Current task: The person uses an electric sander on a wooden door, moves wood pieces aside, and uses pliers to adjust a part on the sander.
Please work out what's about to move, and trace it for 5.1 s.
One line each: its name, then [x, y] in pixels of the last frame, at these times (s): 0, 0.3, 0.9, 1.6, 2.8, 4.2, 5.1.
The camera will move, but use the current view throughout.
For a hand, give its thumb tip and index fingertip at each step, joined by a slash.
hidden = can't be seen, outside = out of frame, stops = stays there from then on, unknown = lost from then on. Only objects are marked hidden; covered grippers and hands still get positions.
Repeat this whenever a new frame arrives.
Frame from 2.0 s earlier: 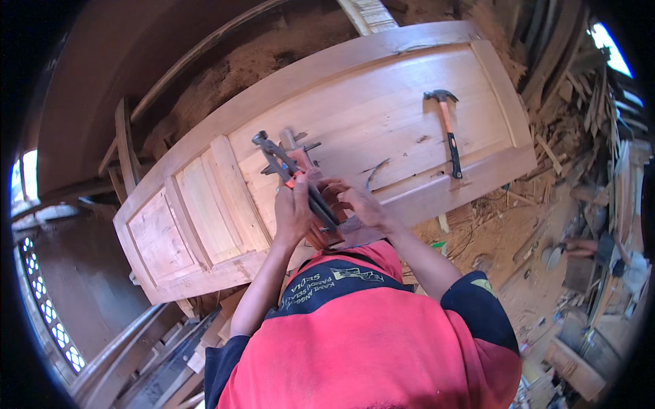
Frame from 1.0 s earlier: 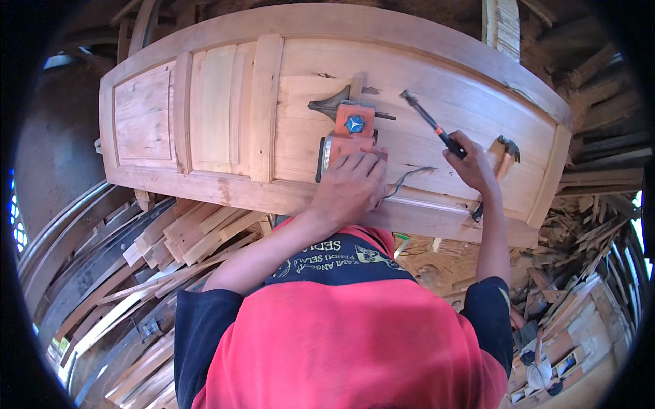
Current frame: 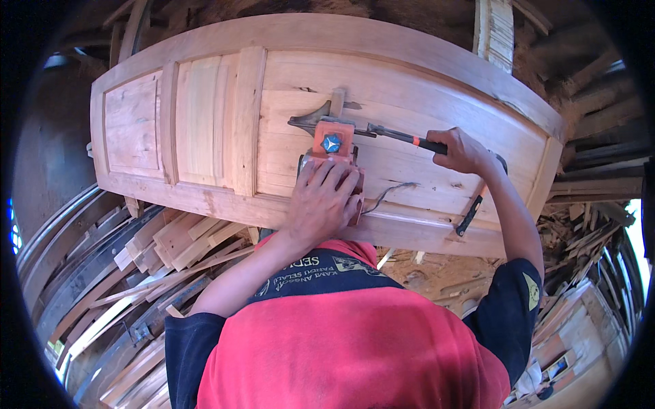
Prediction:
orange electric sander (planer): [331, 169] [331, 166] [352, 178] [361, 197] [401, 205] [372, 217] [371, 238]
black pliers with orange bands: [411, 140] [412, 142] [442, 188] [424, 188] [431, 197] [431, 197] hidden
metal guide fence with wooden strip: [319, 116] [319, 116] [319, 116] [334, 113] [374, 126] [356, 158] [361, 193]
left hand: [358, 197]/[357, 173] [357, 196]/[356, 166] [361, 184]/[361, 154] [354, 176]/[355, 173] [272, 140]/[278, 150] [225, 191]/[231, 191] [299, 271]/[319, 256]
right hand: [439, 159]/[435, 148] [440, 161]/[434, 150] [453, 213]/[455, 205] [413, 212]/[423, 207] [392, 213]/[414, 194] [362, 220]/[390, 197] [311, 289]/[319, 282]

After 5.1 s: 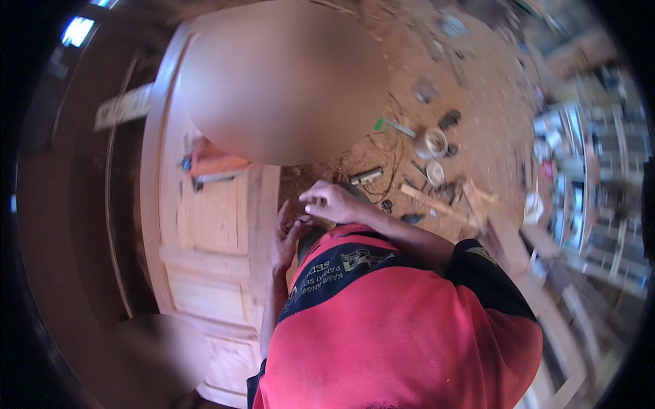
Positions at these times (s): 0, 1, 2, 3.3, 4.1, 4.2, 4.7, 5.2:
left hand: [300, 221]/[289, 201] [463, 95]/[464, 96] [529, 88]/[533, 91] [545, 82]/[543, 81] [550, 98]/[548, 96] [556, 96]/[553, 93] [544, 135]/[540, 135] [537, 143]/[533, 146]
right hand: [310, 208]/[306, 199] [476, 95]/[473, 96] [490, 168]/[487, 171] [574, 129]/[573, 128] [565, 120]/[565, 122] [552, 115]/[551, 115] [552, 103]/[551, 103] [529, 94]/[527, 94]

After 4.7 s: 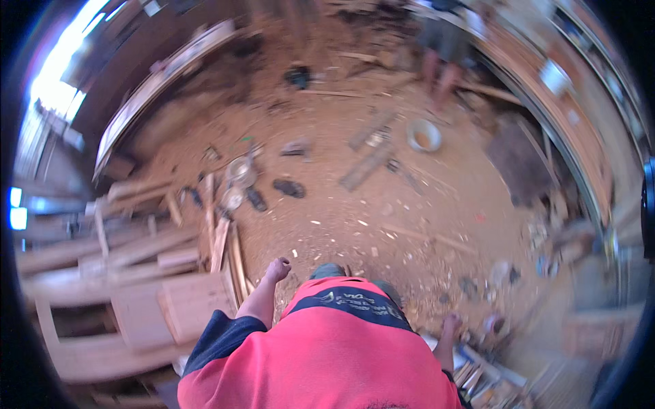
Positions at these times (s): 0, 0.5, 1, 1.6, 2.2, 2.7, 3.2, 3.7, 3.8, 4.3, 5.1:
orange electric sander (planer): [152, 42] [152, 42] [152, 42] [152, 42] [152, 42] [152, 42] [174, 75] [186, 78] [186, 79] [207, 52] [152, 68]
metal guide fence with wooden strip: hidden hidden hidden hidden hidden [158, 63] [161, 65] [160, 66] [159, 65] [144, 75] [158, 132]
thin bent dark wire: hidden hidden hidden hidden [176, 75] [176, 75] hidden hidden hidden [166, 86] hidden
left hand: [294, 267]/[293, 262] [282, 266]/[281, 265] [232, 190]/[232, 193] [215, 154]/[215, 157] [199, 130]/[200, 132] [160, 95]/[161, 97] [169, 76]/[169, 74] [167, 73]/[169, 70] [166, 72]/[167, 70] [147, 86]/[148, 90] [160, 152]/[164, 150]
right hand: [450, 315]/[449, 314] [374, 230]/[375, 230] [314, 119]/[317, 118] [280, 107]/[282, 108] [218, 73]/[220, 74] [173, 60]/[175, 61] [161, 75]/[166, 69] [166, 71]/[168, 70] [165, 70]/[167, 70] [176, 51]/[178, 50] [168, 75]/[169, 75]

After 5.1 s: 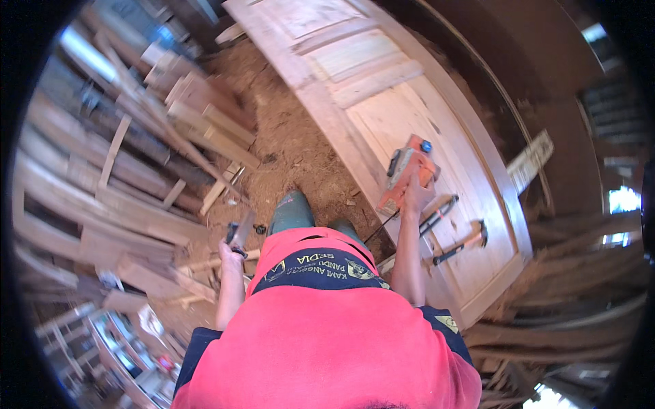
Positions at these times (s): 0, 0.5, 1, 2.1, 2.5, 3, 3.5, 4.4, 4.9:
metal guide fence with wooden strip: [241, 231] [222, 266] [203, 266] [161, 313] [110, 326] [135, 371] [119, 393] [148, 381] [155, 377]
thin bent dark wire: hidden hidden hidden hidden [118, 287] [135, 359] [158, 386] hidden hidden
left hand: [218, 240]/[227, 241] [230, 285]/[235, 287] [227, 276]/[230, 277] [188, 326]/[187, 322] [134, 338]/[135, 336] [149, 363]/[148, 361] [152, 391]/[154, 390] [173, 373]/[177, 373] [166, 371]/[169, 370]
right hand: [414, 173]/[418, 171] [416, 154]/[427, 157] [333, 104]/[342, 91] [170, 213]/[171, 210] [95, 301]/[98, 303] [124, 352]/[127, 352] [124, 379]/[128, 375] [154, 370]/[154, 370] [160, 366]/[158, 362]

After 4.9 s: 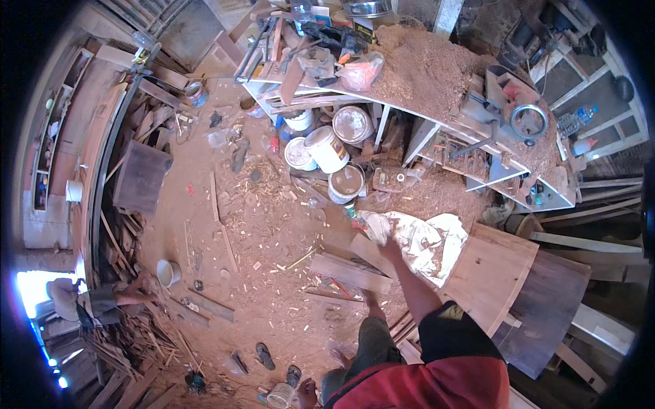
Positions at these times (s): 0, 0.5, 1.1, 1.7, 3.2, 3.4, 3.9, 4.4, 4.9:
left hand: [315, 374]/[313, 375] [293, 365]/[291, 363] [273, 383]/[272, 378] [287, 405]/[288, 403] outside outside outside outside outside
right hand: [378, 243]/[390, 234] [395, 313]/[400, 311] [368, 349]/[373, 343] [305, 345]/[311, 341] [214, 397]/[215, 393] [206, 406]/[206, 404] [206, 408]/[207, 407] outside outside

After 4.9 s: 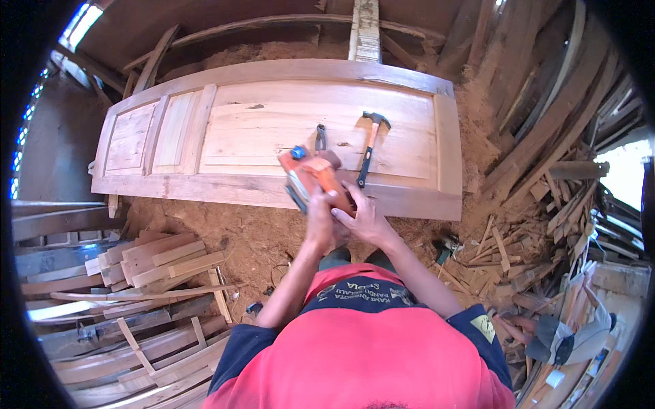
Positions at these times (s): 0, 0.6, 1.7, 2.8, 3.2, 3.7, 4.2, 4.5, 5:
orange electric sander (planer): [315, 181] [429, 237] [466, 245] [462, 226] [467, 181] [466, 208] [456, 225] [452, 193] [454, 230]
left hand: [329, 193]/[334, 183] [403, 218]/[428, 207] [455, 226]/[459, 197] [396, 166]/[388, 148] unknown
right hand: [342, 211]/[348, 187] [438, 263]/[442, 240] [471, 260]/[470, 245] [471, 238]/[458, 242] [474, 185]/[463, 187] [475, 216]/[462, 219] [466, 235]/[453, 234] [457, 202]/[449, 203] [461, 240]/[450, 242]

